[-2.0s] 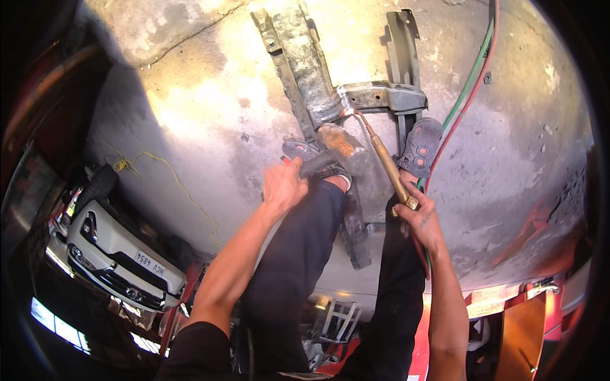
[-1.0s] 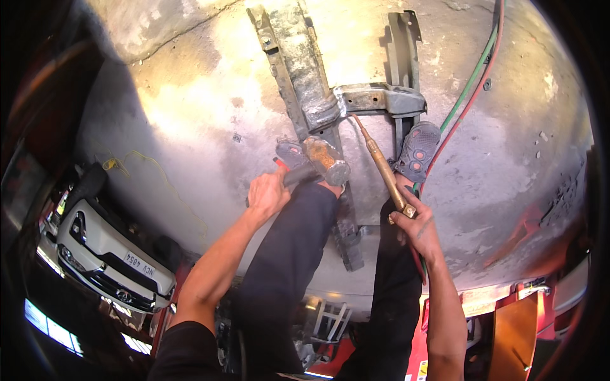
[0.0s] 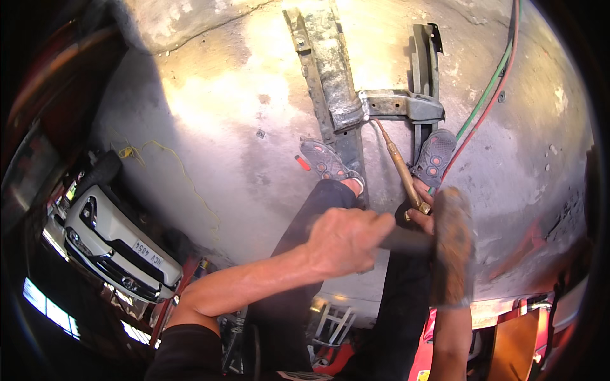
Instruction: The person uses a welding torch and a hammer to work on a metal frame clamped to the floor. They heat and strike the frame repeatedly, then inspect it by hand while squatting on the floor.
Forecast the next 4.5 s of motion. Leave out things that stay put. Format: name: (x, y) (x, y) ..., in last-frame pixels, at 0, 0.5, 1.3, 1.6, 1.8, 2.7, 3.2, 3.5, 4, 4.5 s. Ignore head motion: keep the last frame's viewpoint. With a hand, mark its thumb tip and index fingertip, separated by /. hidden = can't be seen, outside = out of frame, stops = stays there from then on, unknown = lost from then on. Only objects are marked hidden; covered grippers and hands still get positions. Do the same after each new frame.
rusty short-handled sledgehammer: (440, 246) (356, 182) (348, 128) (352, 135) (356, 137) (355, 140) stops
brass welding torch with hoses: (401, 168) (409, 168) (404, 151) stops
left hand: (373, 239)/(377, 228) (316, 183)/(317, 175) (311, 157)/(309, 146) (317, 161)/(315, 152) stops
right hand: (413, 211)/(419, 183) (420, 218)/(423, 190) (410, 201)/(415, 171) stops

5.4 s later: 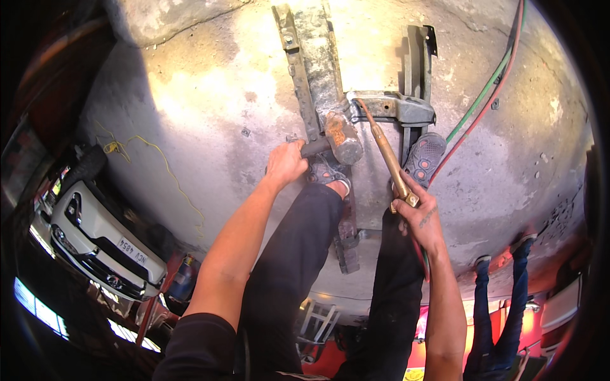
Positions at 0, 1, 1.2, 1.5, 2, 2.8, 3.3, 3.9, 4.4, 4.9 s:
rusty short-handled sledgehammer: (335, 141) (334, 141) (335, 141) (335, 141) (334, 141) (336, 140) (335, 141) (351, 142) (449, 252) (340, 178)
left hand: (302, 160)/(301, 152) (302, 160)/(301, 153) (302, 160)/(301, 153) (302, 161)/(301, 152) (301, 160)/(302, 150) (302, 161)/(303, 151) (302, 160)/(302, 152) (312, 166)/(310, 154) (371, 203)/(374, 190) (300, 194)/(301, 185)

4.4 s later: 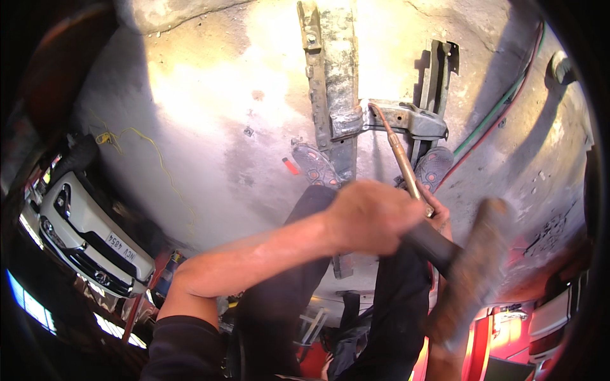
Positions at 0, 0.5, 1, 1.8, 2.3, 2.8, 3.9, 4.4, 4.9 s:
rusty short-handled sledgehammer: (459, 267) (346, 187) (357, 154) (357, 164) (436, 242) (352, 173) (345, 178) (347, 171) (336, 169)
brass welding torch with hoses: (401, 157) (397, 162) (400, 160) (399, 175) (398, 173) (403, 171) (398, 176) stops
left hand: (384, 217)/(389, 204) (305, 202)/(305, 192) (324, 191)/(323, 179) (321, 196)/(319, 185) (370, 250)/(368, 238) (310, 179)/(310, 172) (307, 208)/(307, 197) (311, 201)/(310, 191) (307, 195)/(306, 186)
right hand: (410, 209)/(413, 181) (406, 218)/(409, 188) (406, 213)/(411, 182) (406, 227)/(409, 197) (409, 225)/(411, 199) (412, 223)/(414, 194) (407, 229)/(410, 199) stops

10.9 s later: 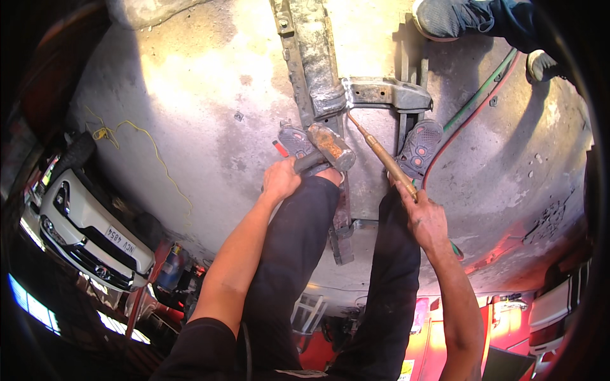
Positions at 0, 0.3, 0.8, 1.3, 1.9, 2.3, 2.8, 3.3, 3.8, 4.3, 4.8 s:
rusty short-handled sledgehammer: (323, 152) (324, 152) (324, 152) (324, 153) (324, 153) (324, 153) (336, 154) (406, 217) (347, 169) (341, 145) (451, 325)
brass welding torch with hoses: (388, 162) (387, 161) (389, 154) (390, 132) (390, 133) (392, 132) (393, 130) (386, 121) (390, 133) (390, 129) (392, 128)
left hand: (296, 167)/(295, 168) (297, 167)/(295, 167) (296, 168)/(295, 167) (295, 173)/(295, 168) (294, 174)/(295, 168) (295, 173)/(295, 168) (296, 181)/(298, 168) (345, 190)/(348, 179) (302, 185)/(305, 174) (298, 173)/(299, 165) (391, 265)/(393, 258)
right hand: (414, 212)/(400, 182) (413, 211)/(400, 182) (409, 205)/(403, 176) (410, 180)/(409, 154) (409, 171)/(408, 153) (412, 169)/(411, 153) (416, 167)/(411, 152) (418, 162)/(418, 134) (410, 176)/(409, 157) (411, 170)/(410, 153) (419, 168)/(417, 150)

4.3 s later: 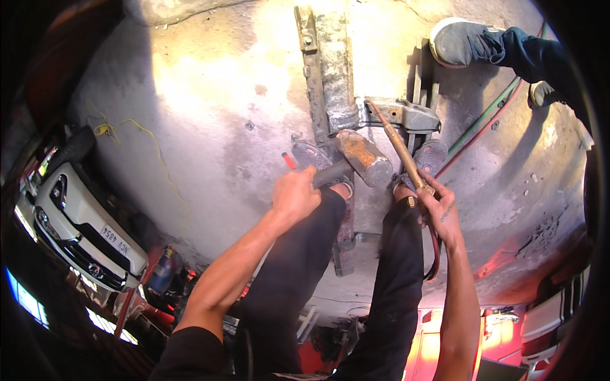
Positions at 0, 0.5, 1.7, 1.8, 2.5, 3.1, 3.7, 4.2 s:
rusty short-handled sledgehammer: (355, 163) (455, 328) (347, 164) (348, 166) (369, 157) (376, 158) (449, 262) (342, 178)
brass welding torch with hoses: (401, 150) (403, 149) (400, 156) (400, 157) (407, 152) (417, 176) (399, 148) (403, 149)
left hand: (311, 187)/(312, 180) (402, 277)/(404, 270) (303, 189)/(306, 176) (304, 192)/(307, 179) (327, 157)/(326, 151) (326, 182)/(328, 166) (378, 267)/(378, 249) (301, 188)/(302, 177)

